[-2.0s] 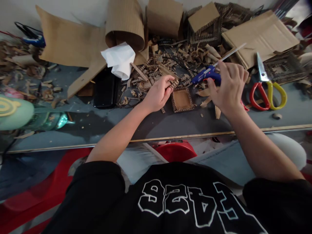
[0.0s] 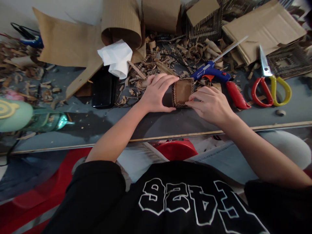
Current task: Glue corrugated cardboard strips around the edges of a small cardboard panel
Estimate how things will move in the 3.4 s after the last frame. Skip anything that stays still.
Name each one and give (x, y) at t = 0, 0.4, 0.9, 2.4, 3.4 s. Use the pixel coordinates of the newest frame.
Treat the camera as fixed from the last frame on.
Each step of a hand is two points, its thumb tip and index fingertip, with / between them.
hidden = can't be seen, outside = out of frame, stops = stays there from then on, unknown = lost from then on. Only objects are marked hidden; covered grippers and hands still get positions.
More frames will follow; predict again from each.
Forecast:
left hand: (177, 112)/(179, 79) (176, 112)/(179, 80) (177, 112)/(179, 81) (176, 111)/(177, 84) (185, 104)/(182, 93)
right hand: (191, 102)/(186, 105) (197, 96)/(188, 94) (190, 102)/(191, 105) (190, 101)/(191, 106) (192, 98)/(187, 98)

